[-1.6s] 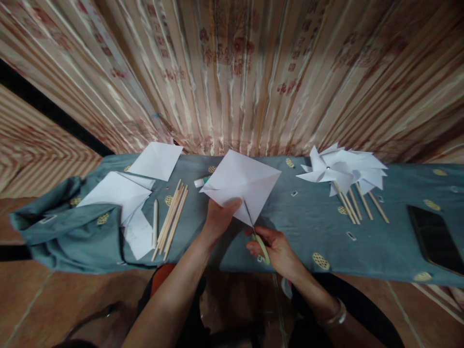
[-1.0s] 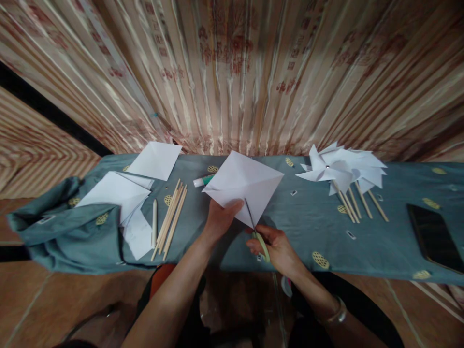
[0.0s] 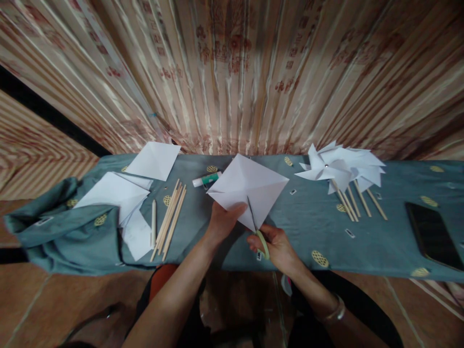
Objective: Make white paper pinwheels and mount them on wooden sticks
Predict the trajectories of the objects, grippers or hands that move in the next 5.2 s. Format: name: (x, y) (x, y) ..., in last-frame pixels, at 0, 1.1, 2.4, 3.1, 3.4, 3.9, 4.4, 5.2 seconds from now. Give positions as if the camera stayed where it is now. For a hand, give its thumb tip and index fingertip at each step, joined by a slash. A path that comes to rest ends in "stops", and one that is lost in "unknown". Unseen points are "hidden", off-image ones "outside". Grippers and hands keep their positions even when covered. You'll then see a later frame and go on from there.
creased white paper square with diagonal slits: (247, 189) (242, 185) (273, 196) (239, 189) stops
scissors with light green handles: (257, 230) (254, 231) (308, 198) (281, 224) (271, 255) (266, 250) stops
left hand: (248, 204)/(241, 199) (242, 201)/(235, 190) (240, 198)/(250, 199) (224, 194)/(226, 188) (223, 195)/(224, 188) (227, 194)/(224, 185) (226, 194)/(225, 185) (223, 193)/(220, 183)
right hand: (245, 238)/(248, 238) (245, 240)/(245, 237) (290, 203)/(290, 200) (280, 228)/(263, 223) (267, 271)/(252, 251) (260, 265)/(251, 254) (260, 266)/(252, 254) (257, 266)/(255, 254)

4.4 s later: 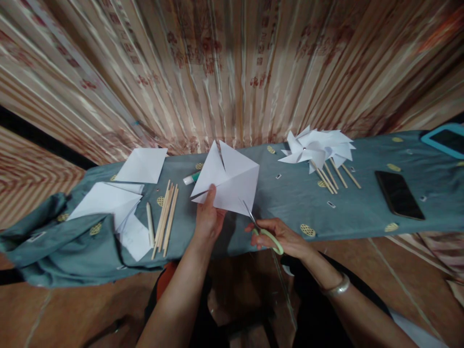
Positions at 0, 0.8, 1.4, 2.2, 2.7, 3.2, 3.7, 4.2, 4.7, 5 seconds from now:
creased white paper square with diagonal slits: (228, 179) (224, 178) (231, 183) (234, 184) (232, 183) (237, 185) (238, 185) (238, 184) (236, 186) (226, 184)
left hand: (215, 185)/(213, 177) (211, 184)/(208, 176) (219, 186)/(217, 179) (221, 188)/(221, 182) (221, 186)/(219, 181) (224, 189)/(223, 182) (226, 188)/(225, 183) (227, 188)/(225, 183) (225, 190)/(223, 183) (213, 188)/(210, 180)
right hand: (253, 242)/(246, 236) (249, 243)/(248, 235) (252, 242)/(250, 235) (249, 238)/(250, 235) (246, 239)/(248, 232) (248, 237)/(249, 231) (248, 235)/(250, 232) (248, 235)/(250, 232) (246, 237)/(250, 236) (254, 243)/(256, 239)

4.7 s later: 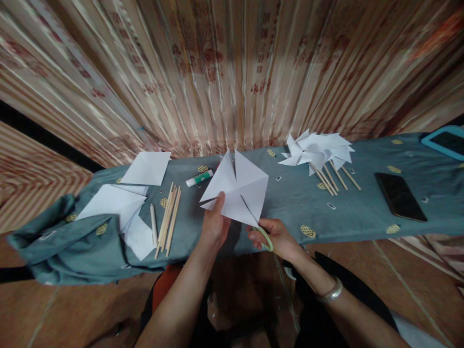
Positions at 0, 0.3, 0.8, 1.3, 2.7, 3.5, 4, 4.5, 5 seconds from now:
creased white paper square with diagonal slits: (236, 188) (226, 186) (240, 203) (253, 212) (232, 179) (233, 181) (235, 182) (236, 183) (238, 185)
scissors with light green handles: (258, 226) (260, 227) (293, 203) (284, 207) (260, 227) stops
left hand: (226, 191)/(224, 185) (214, 189)/(212, 182) (230, 198)/(229, 194) (237, 200)/(243, 203) (235, 190)/(226, 180) (236, 192)/(223, 178) (237, 194)/(230, 186) (238, 194)/(230, 186) (239, 198)/(233, 189)
right hand: (246, 236)/(250, 236) (254, 243)/(256, 239) (282, 211)/(281, 202) (271, 218)/(271, 210) (255, 235)/(251, 235) (252, 237)/(251, 237) (252, 236)/(252, 235) (251, 235)/(252, 232) (250, 235)/(251, 231)

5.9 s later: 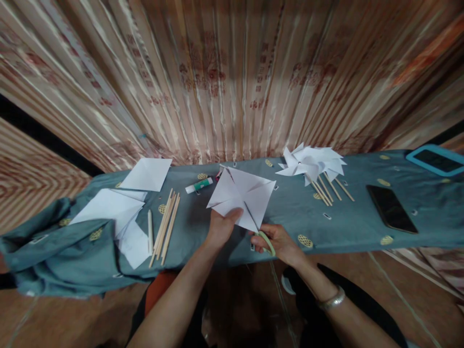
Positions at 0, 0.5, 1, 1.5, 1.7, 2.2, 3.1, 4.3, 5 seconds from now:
creased white paper square with diagonal slits: (241, 196) (239, 198) (237, 198) (228, 192) (240, 205) (235, 217) stops
scissors with light green handles: (259, 231) (259, 230) (259, 230) (275, 214) (287, 204) (292, 194) (282, 198) stops
left hand: (242, 210)/(237, 201) (241, 209)/(236, 201) (241, 208)/(234, 200) (231, 203)/(222, 193) (240, 214)/(234, 205) (216, 217)/(209, 198) (231, 235)/(233, 221) (215, 230)/(210, 216) (216, 232)/(211, 218)
right hand: (249, 240)/(250, 240) (249, 240)/(251, 240) (248, 240)/(253, 241) (273, 224)/(276, 218) (294, 212)/(297, 203) (295, 200)/(301, 198) (241, 213)/(245, 199) (261, 211)/(256, 200) (264, 214)/(256, 203)

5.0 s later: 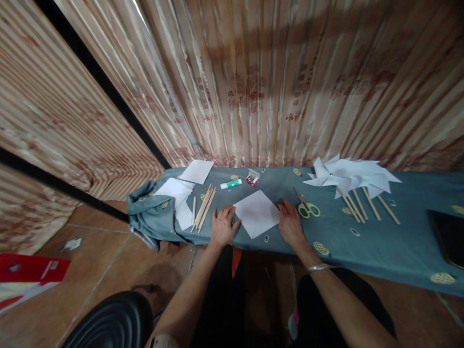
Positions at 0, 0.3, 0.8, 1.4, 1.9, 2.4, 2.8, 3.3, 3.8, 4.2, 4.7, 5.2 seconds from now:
green and white glue stick: (233, 184) (233, 184) (233, 184) (233, 184) (233, 182) (235, 184) (251, 207) (273, 201) (275, 198) (274, 200) (270, 203) (267, 201)
small white glue stick cap: (224, 186) (224, 186) (224, 186) (224, 186) (225, 185) (226, 188) (237, 214) (224, 208) stops
left hand: (239, 219)/(237, 208) (239, 219)/(236, 208) (239, 219)/(237, 208) (238, 220)/(236, 207) (225, 195)/(224, 184) (227, 189)/(229, 185) (246, 218)/(247, 211) (226, 210)/(228, 200) (260, 237)/(262, 217) (261, 241)/(262, 221) stops
right hand: (284, 215)/(278, 205) (285, 215)/(277, 204) (285, 213)/(278, 203) (283, 208)/(278, 198) (254, 212)/(249, 205) (260, 209)/(253, 206) (243, 207)/(244, 208) (269, 193)/(270, 201) (265, 203)/(268, 205) (263, 204)/(266, 204) (260, 208)/(263, 207) (257, 205)/(261, 206)

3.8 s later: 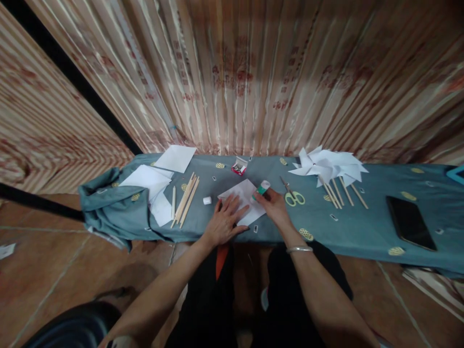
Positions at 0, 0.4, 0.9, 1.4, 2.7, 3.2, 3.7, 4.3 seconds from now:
green and white glue stick: (262, 189) (262, 190) (256, 194) (254, 192) (249, 193) (251, 195) (254, 193) (252, 191)
right hand: (255, 193)/(256, 195) (253, 194)/(254, 195) (248, 198)/(251, 198) (246, 195)/(249, 196) (242, 200)/(245, 200) (245, 201)/(247, 199) (248, 200)/(250, 198) (245, 196)/(248, 196)

